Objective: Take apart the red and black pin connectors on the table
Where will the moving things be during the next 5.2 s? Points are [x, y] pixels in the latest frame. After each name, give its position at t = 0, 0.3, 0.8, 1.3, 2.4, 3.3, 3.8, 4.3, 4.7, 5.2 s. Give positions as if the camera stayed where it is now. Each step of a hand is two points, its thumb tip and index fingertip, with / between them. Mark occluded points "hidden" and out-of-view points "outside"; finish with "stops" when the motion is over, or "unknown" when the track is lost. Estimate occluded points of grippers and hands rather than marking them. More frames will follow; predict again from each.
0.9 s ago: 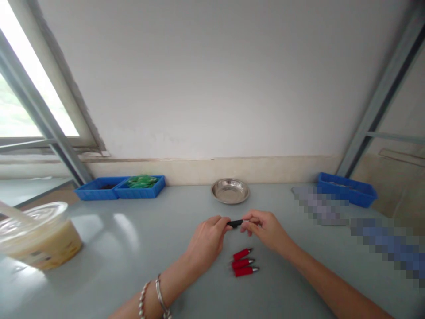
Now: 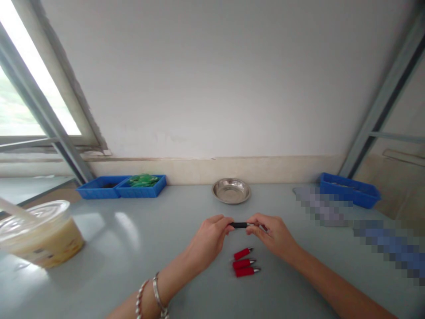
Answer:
black pin connector: [239, 225] [239, 225] [235, 238] [239, 247] stops
small silver metal tip: [265, 223] [265, 223] [265, 223] [259, 220] [247, 220] [249, 221] [250, 222] [251, 223] [248, 225] [244, 227]
left hand: [231, 227]/[236, 227] [233, 227]/[238, 225] [229, 243]/[231, 239] [224, 228]/[225, 225] [229, 225]/[231, 223] [231, 226]/[231, 227] [232, 226]/[232, 226] [232, 226]/[231, 227] [232, 227]/[231, 228] [229, 233]/[227, 232]
right hand: [247, 227]/[246, 230] [247, 226]/[251, 234] [263, 214]/[264, 213] [259, 222]/[257, 222] [247, 223]/[248, 220] [246, 226]/[243, 219] [247, 223]/[250, 231] [245, 227]/[246, 227] [247, 225]/[254, 236] [251, 221]/[251, 224]

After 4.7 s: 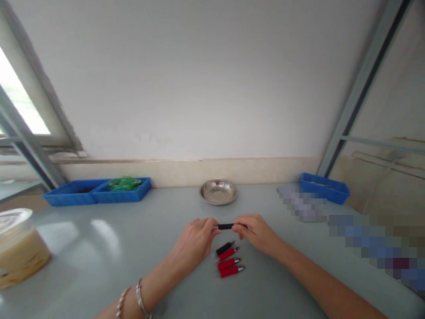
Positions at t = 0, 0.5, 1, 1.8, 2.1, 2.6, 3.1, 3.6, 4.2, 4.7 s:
black pin connector: [224, 248] [224, 248] [224, 248] [219, 234] [219, 232] [220, 228] [216, 225] stops
black pin connector: [225, 226] [221, 232] [222, 241] [219, 229] [218, 228] [219, 225] [214, 223] stops
red pin connector: [229, 271] [229, 271] [229, 271] [219, 247] [219, 244] [222, 242] [222, 243] [222, 237] [227, 226] [226, 224]
red pin connector: [226, 264] [226, 264] [226, 264] [218, 243] [217, 240] stops
red pin connector: [227, 254] [227, 254] [227, 254] [219, 239] [219, 236] stops
left hand: [217, 230]/[217, 231] [215, 236]/[213, 235] [231, 275]/[228, 234] [216, 253]/[224, 225] [217, 248]/[223, 225] [215, 233]/[222, 228] [211, 226]/[218, 216] [211, 226]/[217, 215] [219, 230]/[218, 234] [219, 229]/[217, 238]
right hand: [232, 227]/[238, 238] [235, 222]/[236, 226] [239, 281]/[235, 251] [232, 253]/[231, 245] [231, 249]/[230, 244] [228, 244]/[228, 243] [231, 244]/[229, 241] [230, 238]/[229, 238] [234, 219]/[238, 236] [234, 221]/[234, 227]

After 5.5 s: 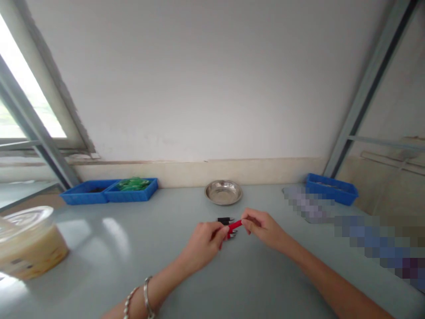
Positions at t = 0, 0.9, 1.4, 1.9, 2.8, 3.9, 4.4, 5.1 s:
red pin connector: [235, 225] [230, 262] stops
red pin connector: [230, 236] [230, 236] [225, 239] [223, 232] [230, 226] [230, 228] [227, 227] [226, 245]
left hand: [231, 229]/[226, 246] [222, 264]/[220, 260] [226, 247]/[220, 245] [218, 237]/[216, 238] [226, 230]/[220, 238] [225, 223]/[216, 247] [223, 223]/[213, 243] [221, 247]/[222, 246]
right hand: [241, 222]/[247, 231] [257, 221]/[267, 222] [234, 242]/[233, 239] [234, 233]/[233, 233] [238, 223]/[241, 231] [239, 226]/[241, 231] [248, 219]/[248, 222] [254, 223]/[257, 228]

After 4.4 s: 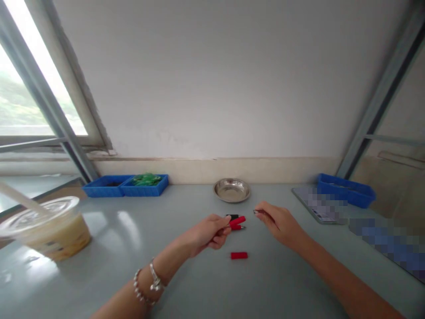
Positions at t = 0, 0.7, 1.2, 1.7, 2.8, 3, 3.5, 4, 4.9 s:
red pin connector: [238, 221] [235, 239] stops
red pin connector: [236, 228] [236, 228] [234, 228] [237, 219] [235, 210] [236, 212] [237, 216] [238, 216] [242, 219]
small silver metal tip: [256, 213] hidden hidden [244, 224] [257, 213] [265, 210] [272, 219] hidden hidden
left hand: [232, 217]/[223, 235] [231, 240]/[231, 239] [227, 230]/[228, 226] [232, 222]/[230, 222] [229, 216]/[228, 216] [230, 218]/[229, 218] [233, 221]/[230, 221] stops
right hand: [258, 215]/[257, 218] [263, 220]/[265, 224] [269, 218]/[270, 221] [257, 218]/[261, 216] [256, 215]/[255, 215] [267, 213]/[263, 212] [272, 223]/[269, 221] [262, 215]/[262, 216] [249, 215]/[255, 228]

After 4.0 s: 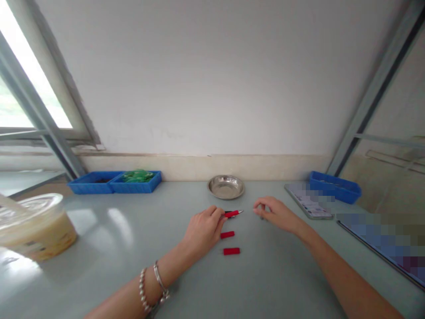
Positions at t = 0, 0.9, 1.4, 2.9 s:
red pin connector: [231, 214] [235, 217] [235, 217] [225, 230]
left hand: [226, 219]/[225, 218] [225, 221]/[225, 221] [228, 219]/[229, 224] [218, 229]/[219, 226]
right hand: [254, 212]/[255, 213] [242, 212]/[247, 225] [242, 217]/[245, 215] [257, 220]/[254, 221]

